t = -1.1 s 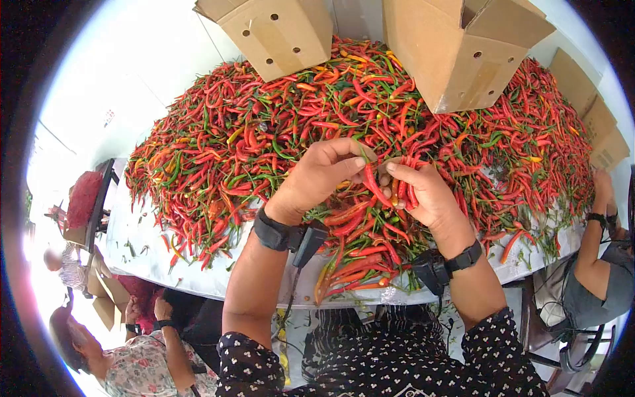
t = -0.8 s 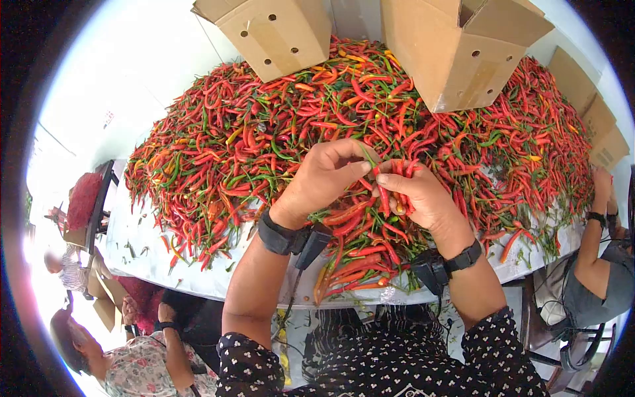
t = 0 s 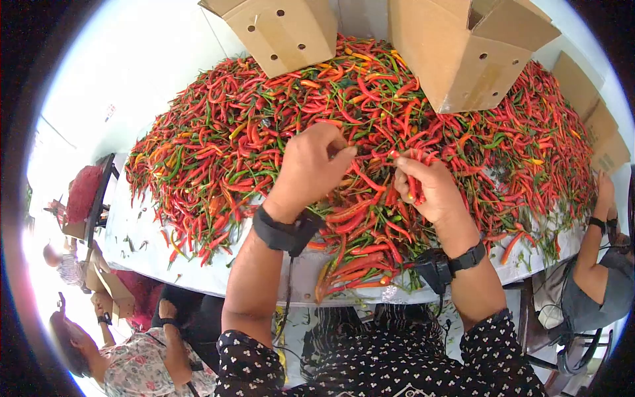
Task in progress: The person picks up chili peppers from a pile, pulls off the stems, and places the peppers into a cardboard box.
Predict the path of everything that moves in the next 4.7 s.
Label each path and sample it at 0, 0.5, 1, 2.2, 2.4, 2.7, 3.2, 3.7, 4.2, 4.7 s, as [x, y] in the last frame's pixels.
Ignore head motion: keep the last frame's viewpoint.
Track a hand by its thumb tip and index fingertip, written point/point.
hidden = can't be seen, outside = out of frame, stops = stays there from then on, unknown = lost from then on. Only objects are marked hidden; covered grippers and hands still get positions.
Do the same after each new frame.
bunch of red chili peppers: [416, 177] [418, 173] [412, 178] [413, 177] [420, 175] [415, 172] [426, 159] [434, 156] [443, 154] [440, 156]
small red chili pepper: hidden [369, 176] [392, 159] hidden hidden hidden hidden hidden hidden hidden
orange chili pepper: hidden hidden hidden [363, 164] [380, 170] [380, 177] [359, 126] hidden hidden hidden
left hand: [349, 147]/[339, 146] [354, 176]/[357, 169] [376, 171]/[376, 164] [348, 188]/[358, 182] [362, 191]/[379, 184] [362, 193]/[380, 188] [344, 146]/[347, 129] outside [359, 122]/[380, 82] [359, 119]/[384, 91]
right hand: [398, 160]/[394, 166] [411, 153]/[406, 155] [400, 158]/[399, 159] [403, 159]/[396, 155] [402, 158]/[399, 154] [395, 160]/[394, 160] [405, 151]/[409, 157] [412, 147]/[414, 150] [425, 141]/[425, 144] [424, 143]/[421, 144]

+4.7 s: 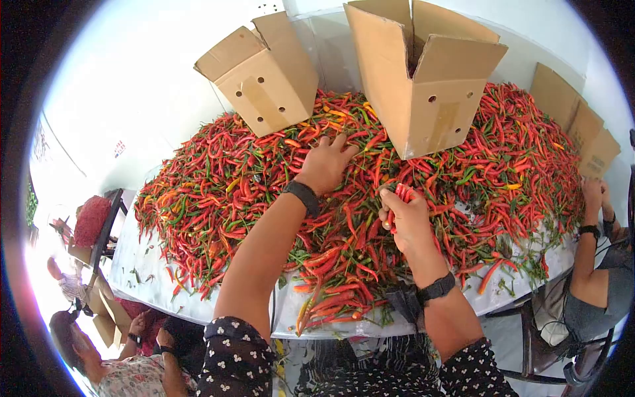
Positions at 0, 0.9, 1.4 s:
bunch of red chili peppers: [400, 200] [399, 203] [385, 213]
left hand: [334, 172]/[355, 145] [321, 236]/[338, 212] [307, 210]/[315, 198]
right hand: [384, 191]/[383, 192] [385, 189]/[383, 192] [367, 201]/[370, 204]

